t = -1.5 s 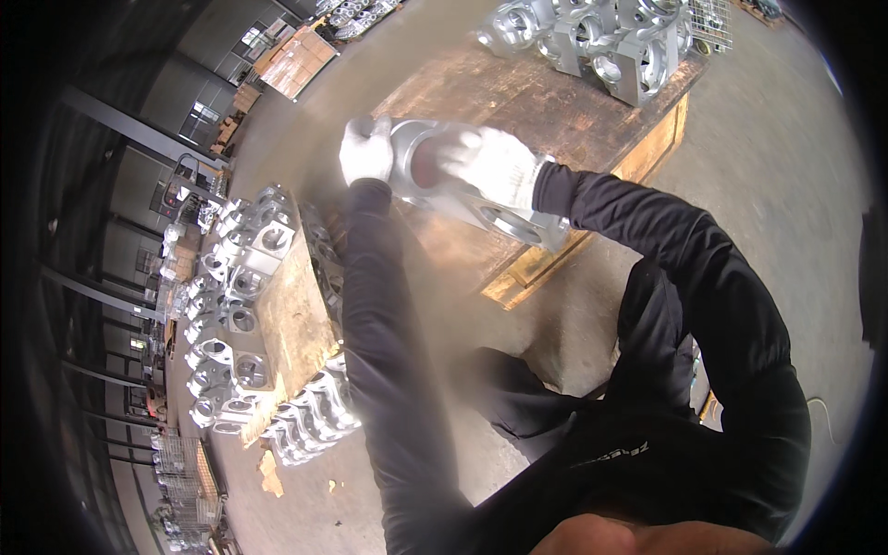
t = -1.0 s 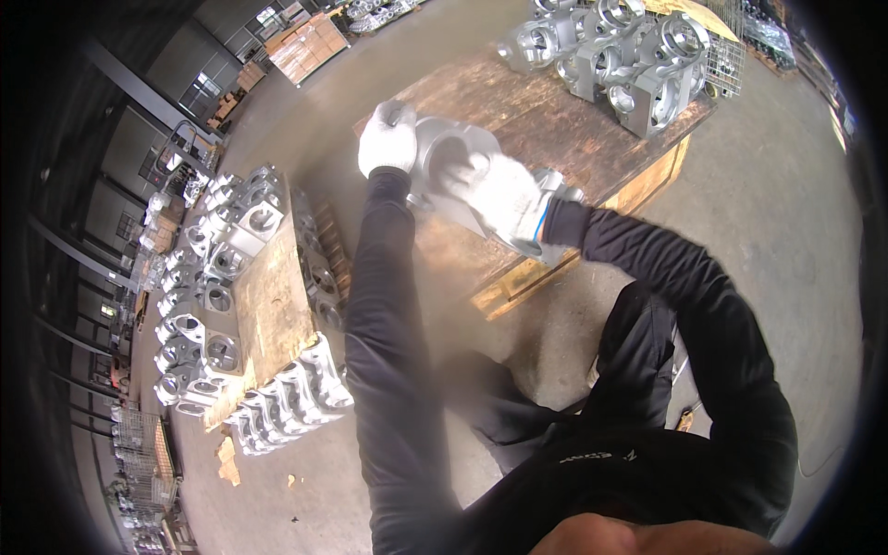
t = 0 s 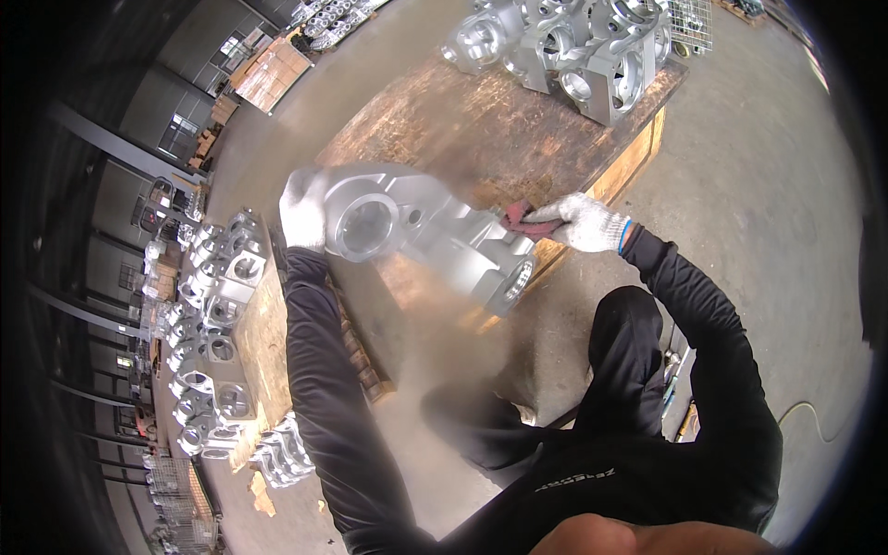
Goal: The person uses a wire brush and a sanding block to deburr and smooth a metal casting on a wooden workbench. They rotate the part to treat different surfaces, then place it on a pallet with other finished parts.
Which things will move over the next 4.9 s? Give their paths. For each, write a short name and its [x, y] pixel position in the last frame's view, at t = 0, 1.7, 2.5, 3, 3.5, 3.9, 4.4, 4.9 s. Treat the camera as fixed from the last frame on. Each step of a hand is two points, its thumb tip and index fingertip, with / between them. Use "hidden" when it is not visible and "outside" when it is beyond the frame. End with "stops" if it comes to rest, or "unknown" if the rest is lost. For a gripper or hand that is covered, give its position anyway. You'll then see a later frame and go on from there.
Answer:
silver metal casting: [427, 233] [332, 199] [459, 244] [311, 272] [237, 313] [240, 313] [240, 306] [240, 306]
left hand: [320, 175]/[321, 171] [363, 205]/[348, 191] [424, 215]/[433, 234] [285, 271]/[295, 279] [216, 315]/[227, 322] [214, 312]/[224, 318] [227, 321]/[230, 331] [260, 385]/[270, 388]
right hand: [551, 222]/[525, 212] [524, 199]/[522, 202] [601, 275]/[586, 278] [410, 211]/[412, 228] [275, 264]/[283, 274] [279, 267]/[295, 273] [283, 277]/[282, 288] [206, 373]/[201, 388]

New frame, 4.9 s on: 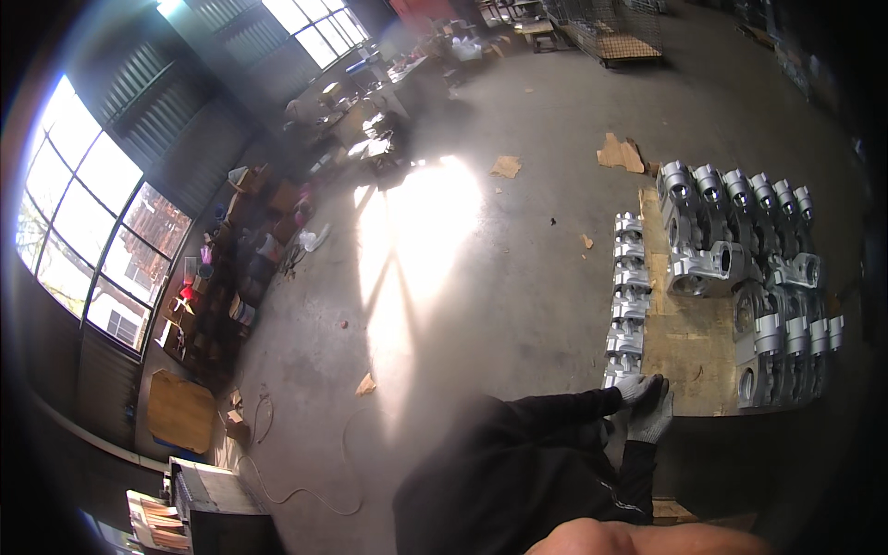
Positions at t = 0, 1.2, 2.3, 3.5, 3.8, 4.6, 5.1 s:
left hand: [653, 385]/[650, 382] [629, 374]/[623, 375] [582, 511]/[581, 510] outside outside outside outside
right hand: [669, 388]/[660, 378] [623, 376]/[617, 364] [581, 521]/[594, 521] outside outside outside outside

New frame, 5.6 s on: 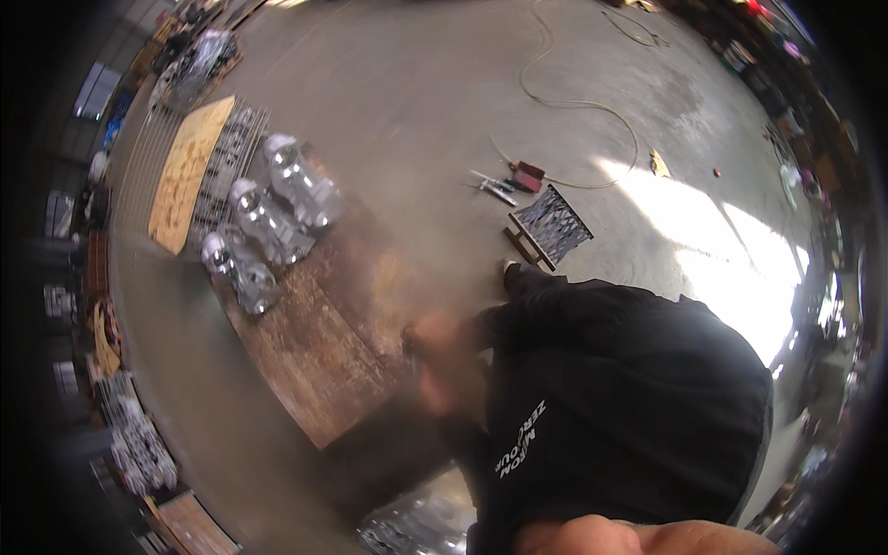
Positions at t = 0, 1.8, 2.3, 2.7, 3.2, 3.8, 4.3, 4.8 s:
pair of white work gloves: [415, 347] hidden hidden [405, 324] stops
left hand: [414, 359]/[422, 343] [319, 84]/[325, 88] [400, 128]/[407, 134] [420, 92]/[424, 98] [405, 71]/[405, 74] [400, 105]/[398, 110] [379, 133]/[375, 138] [416, 168]/[411, 181]
right hand: [418, 348]/[418, 342] outside outside outside [400, 51]/[401, 60] [378, 94]/[385, 102] [344, 124]/[352, 130] [293, 145]/[298, 165]

